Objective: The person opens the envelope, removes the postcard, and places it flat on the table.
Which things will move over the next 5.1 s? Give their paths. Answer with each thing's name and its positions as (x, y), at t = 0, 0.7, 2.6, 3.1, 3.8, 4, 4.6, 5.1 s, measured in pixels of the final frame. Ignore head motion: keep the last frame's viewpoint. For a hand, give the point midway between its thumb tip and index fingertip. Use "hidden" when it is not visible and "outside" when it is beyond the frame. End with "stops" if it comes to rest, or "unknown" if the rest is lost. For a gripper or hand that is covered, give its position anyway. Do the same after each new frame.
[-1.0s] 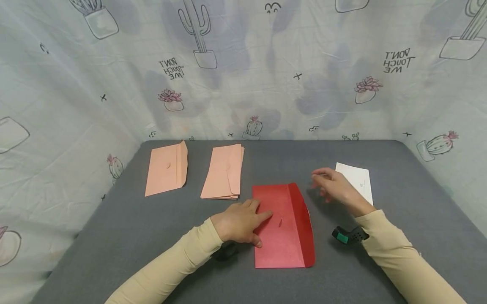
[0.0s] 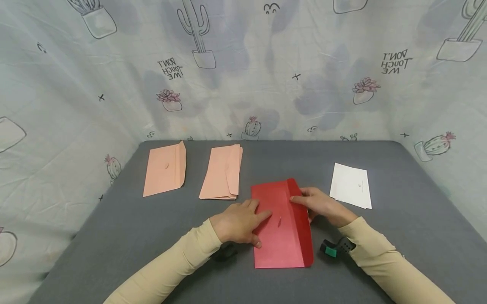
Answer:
red envelope: (282, 224) (285, 220) (280, 181) (263, 162) (215, 134) (195, 130) (169, 139) (158, 145)
left hand: (264, 232) (267, 226) (255, 180) (236, 161) (187, 134) (166, 131) (143, 140) (136, 152)
right hand: (288, 201) (290, 190) unknown

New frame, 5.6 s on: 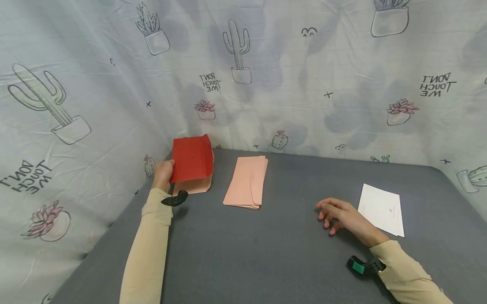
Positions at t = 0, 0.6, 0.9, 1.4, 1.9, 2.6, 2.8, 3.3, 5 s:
red envelope: (192, 159) (192, 167) (192, 168) (192, 168) (194, 169) (190, 169) stops
pink envelope: (246, 181) (246, 181) (246, 181) (246, 181) (246, 181) (246, 181) (246, 181) (259, 178) (268, 184)
left hand: (169, 162) (166, 164) (166, 167) (165, 168) (193, 152) (240, 173) (241, 176) (240, 176) (240, 181)

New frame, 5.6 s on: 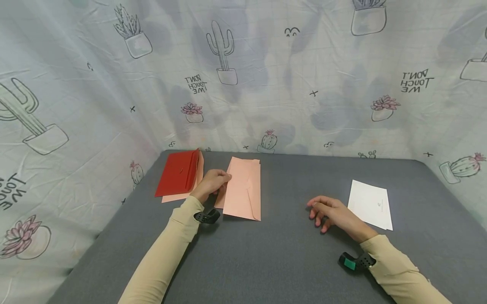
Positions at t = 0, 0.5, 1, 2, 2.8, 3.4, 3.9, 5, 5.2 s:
pink envelope: (243, 188) (245, 189) (248, 190) (251, 195) (257, 201) (260, 208) (269, 225) (297, 255) (298, 256)
left hand: (228, 181) (230, 180) (233, 179) (237, 183) (244, 186) (249, 192) (253, 209) (283, 235) (293, 253)

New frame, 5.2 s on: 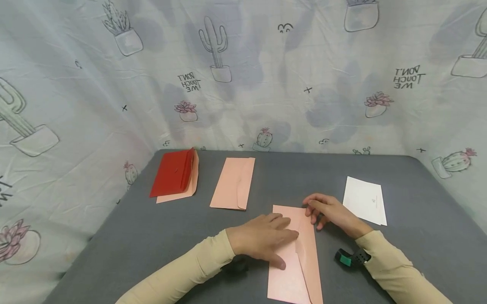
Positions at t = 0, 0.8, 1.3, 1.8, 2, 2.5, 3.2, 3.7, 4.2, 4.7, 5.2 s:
right hand: (304, 204) (288, 234) (286, 230) (288, 229) (289, 230) (292, 230) (292, 241) (293, 241) (294, 242) (294, 239) (306, 240)

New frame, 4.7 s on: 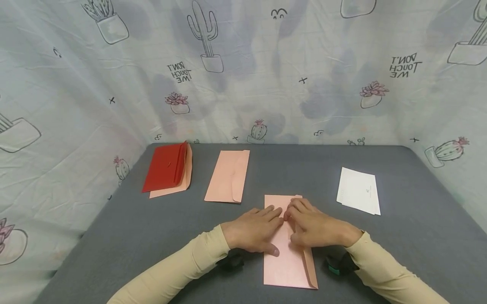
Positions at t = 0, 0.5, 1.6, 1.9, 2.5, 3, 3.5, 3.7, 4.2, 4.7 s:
right hand: (289, 233) (302, 233) (301, 218) (301, 213) (295, 214) (298, 212) (300, 219) (298, 221) (294, 213) (293, 212)

